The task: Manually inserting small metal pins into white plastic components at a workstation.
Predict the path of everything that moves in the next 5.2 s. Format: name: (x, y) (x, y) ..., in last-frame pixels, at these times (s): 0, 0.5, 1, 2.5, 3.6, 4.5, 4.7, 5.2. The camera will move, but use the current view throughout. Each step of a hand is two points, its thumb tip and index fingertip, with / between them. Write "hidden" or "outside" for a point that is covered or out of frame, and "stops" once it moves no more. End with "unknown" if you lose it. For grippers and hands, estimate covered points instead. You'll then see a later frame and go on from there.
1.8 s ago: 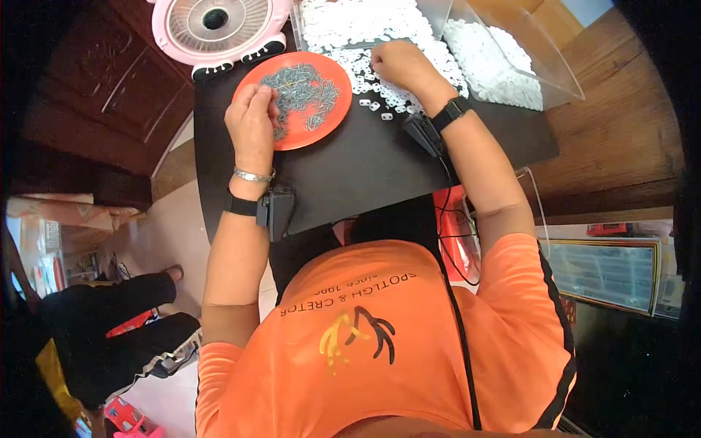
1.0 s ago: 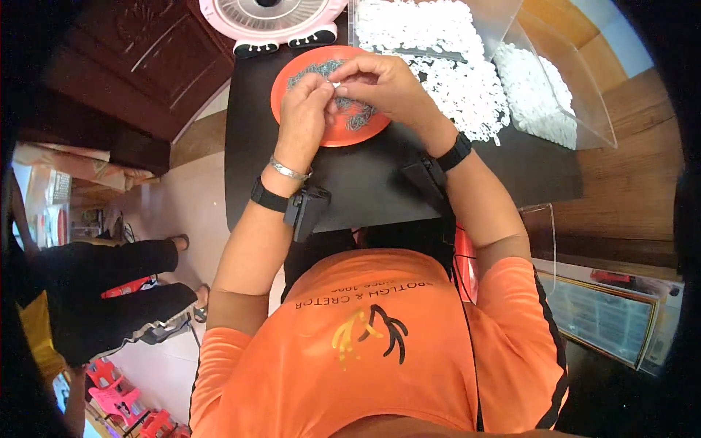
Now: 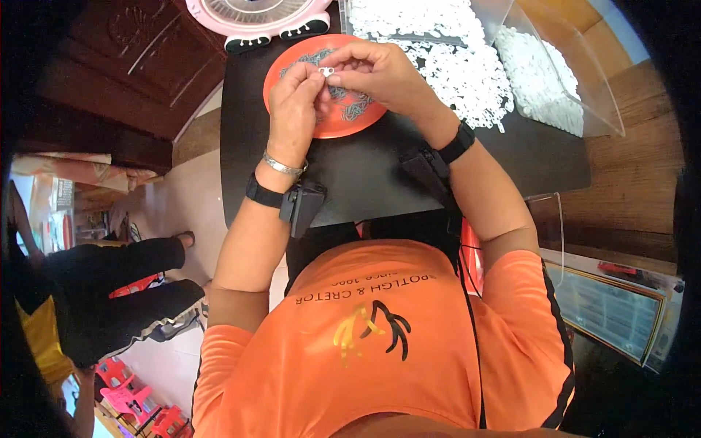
small white plastic component: (325, 71) (326, 71) hidden (294, 68) (306, 69) (310, 70) (303, 69) (284, 65)
left hand: (318, 74)/(325, 87) (320, 71)/(332, 84) (319, 73)/(324, 87) (292, 69)/(300, 80) (305, 71)/(311, 83) (299, 70)/(314, 72) (296, 71)/(309, 74) (283, 68)/(291, 73)
right hand: (332, 78)/(323, 68) (336, 72)/(327, 69) (333, 85)/(317, 70) (334, 99)/(337, 93) (335, 76)/(332, 73) (327, 71)/(316, 68) (328, 71)/(320, 70) (350, 103)/(354, 98)

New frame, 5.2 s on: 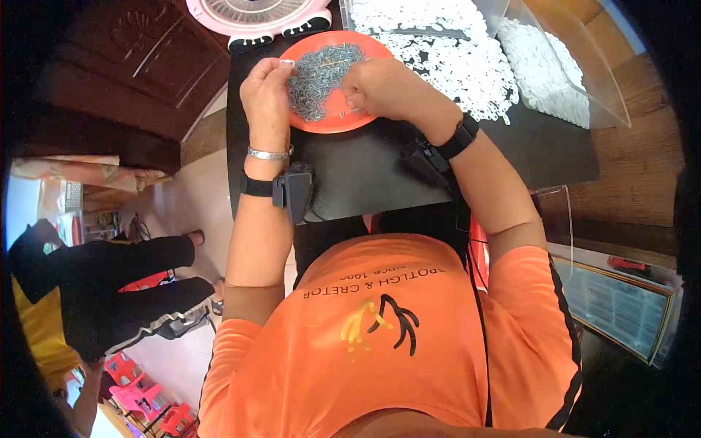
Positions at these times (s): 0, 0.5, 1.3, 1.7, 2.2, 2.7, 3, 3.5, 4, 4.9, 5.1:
small white plastic component: (287, 64) (289, 76) (329, 62) (327, 60) (335, 66) (340, 69) (340, 69) (340, 71) (340, 70) (316, 69) (301, 65)
left hand: (287, 66)/(295, 71) (283, 78)/(290, 83) (326, 63)/(333, 75) (325, 64)/(330, 75) (332, 71)/(337, 81) (336, 72)/(337, 85) (337, 72)/(337, 84) (337, 75)/(335, 83) (340, 75)/(340, 82) (312, 72)/(317, 83) (298, 68)/(302, 79)
right hand: (355, 98)/(359, 93) (342, 82)/(357, 81) (359, 55)/(357, 47) (352, 60)/(348, 53) (349, 60)/(345, 51) (350, 59)/(345, 49) (350, 61)/(347, 52) (350, 63)/(348, 54) (350, 66)/(346, 59) (419, 44)/(421, 45) (406, 52)/(411, 51)

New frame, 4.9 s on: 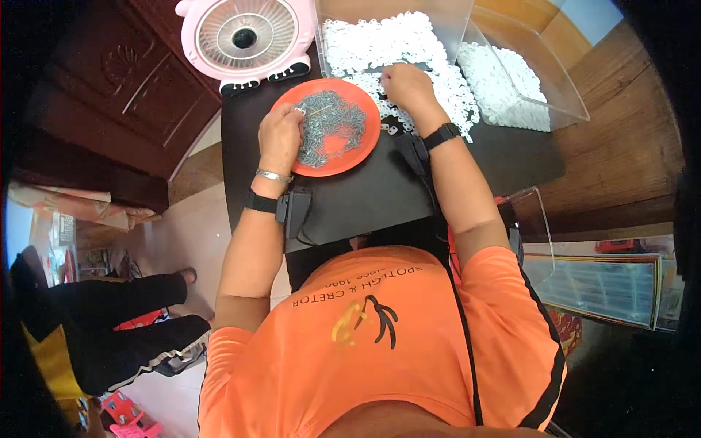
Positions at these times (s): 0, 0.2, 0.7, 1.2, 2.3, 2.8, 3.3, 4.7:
small white plastic component: (299, 111) (286, 107) (298, 105) (288, 101) (318, 108) (310, 106) (315, 114) (320, 115)
left hand: (296, 114)/(301, 124) (284, 110)/(288, 120) (294, 107)/(299, 119) (285, 103)/(291, 113) (312, 109)/(319, 117) (307, 107)/(316, 113) (312, 114)/(317, 124) (315, 115)/(320, 126)
right hand: (387, 80)/(389, 80) (376, 88)/(380, 87) (379, 84)/(378, 86) (387, 81)/(388, 80) (332, 91)/(328, 89) (328, 101)/(323, 98) (329, 97)/(324, 94) (332, 97)/(325, 96)

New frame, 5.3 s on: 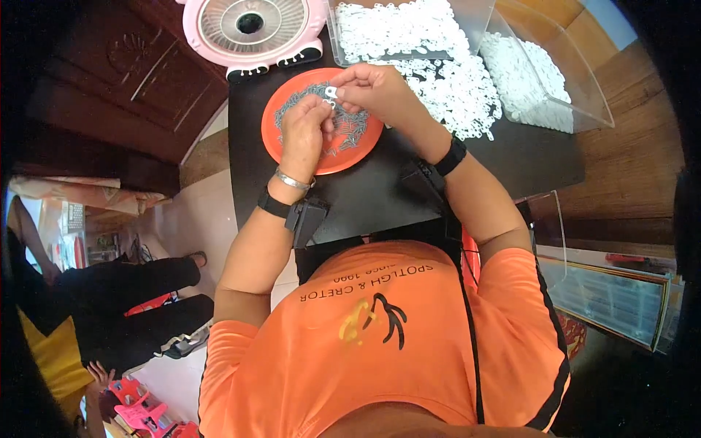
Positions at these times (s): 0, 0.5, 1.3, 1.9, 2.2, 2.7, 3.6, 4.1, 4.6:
small white plastic component: (331, 105) (327, 103) (330, 104) (330, 104) (329, 94) (541, 22) hidden hidden hidden
white plastic piece with two holes: (331, 92) (327, 97) (331, 101) (331, 102) (330, 92) (541, 21) hidden hidden hidden
left hand: (325, 105)/(330, 118) (321, 103)/(330, 113) (319, 97)/(335, 106) (320, 98)/(333, 109) (311, 93)/(323, 108) (312, 88)/(322, 102) stops
right hand: (339, 92)/(333, 87) (332, 108)/(327, 95) (329, 111)/(326, 95) (329, 107)/(323, 98) (329, 98)/(327, 83) (533, 17)/(538, 8) (394, 84)/(393, 82) stops

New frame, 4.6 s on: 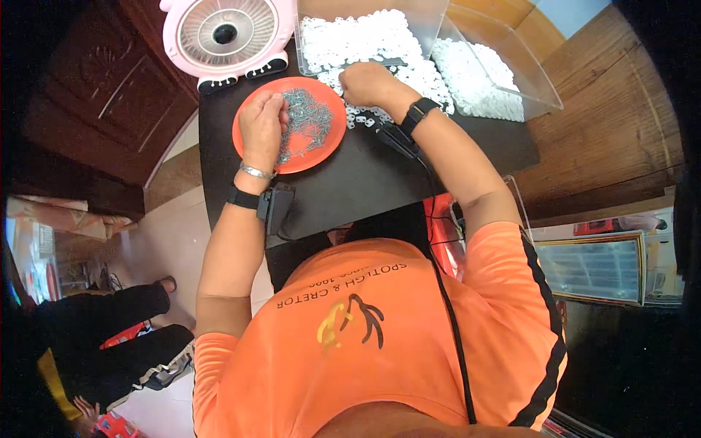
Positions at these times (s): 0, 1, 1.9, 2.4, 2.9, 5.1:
left hand: (277, 94)/(287, 108) (277, 95)/(286, 108) (278, 94)/(285, 107) (290, 96)/(299, 105) (282, 99)/(292, 104) (304, 94)/(304, 93)
right hand: (351, 90)/(351, 89) (357, 85)/(355, 81) (346, 87)/(343, 84) (300, 89)/(296, 88) (293, 95)/(284, 95) (307, 88)/(304, 86)

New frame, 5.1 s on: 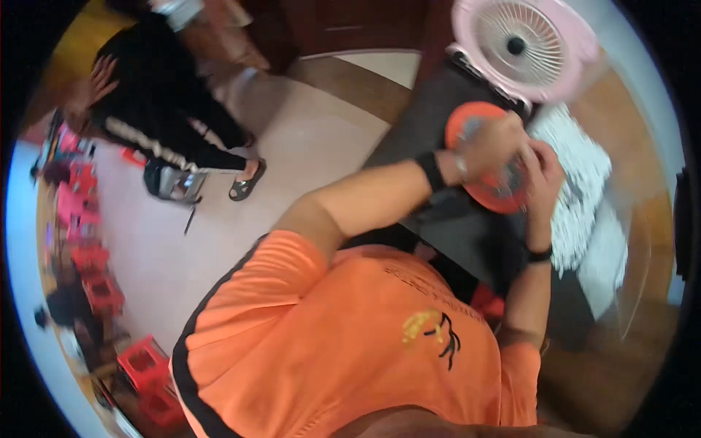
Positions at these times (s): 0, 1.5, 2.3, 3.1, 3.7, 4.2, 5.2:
small white plastic component: hidden (507, 138) (507, 141) (506, 145) (507, 141) (507, 139) (501, 123)
left hand: (517, 147)/(517, 145) (502, 138)/(494, 150) (504, 143)/(496, 153) (504, 145)/(492, 154) (505, 142)/(496, 152) (504, 146)/(495, 155) (499, 124)/(491, 136)
right hand: (523, 146)/(521, 140) (521, 140)/(514, 138) (517, 144)/(510, 149) (515, 145)/(512, 147) (512, 142)/(507, 139) (509, 144)/(508, 147) (536, 168)/(537, 165)

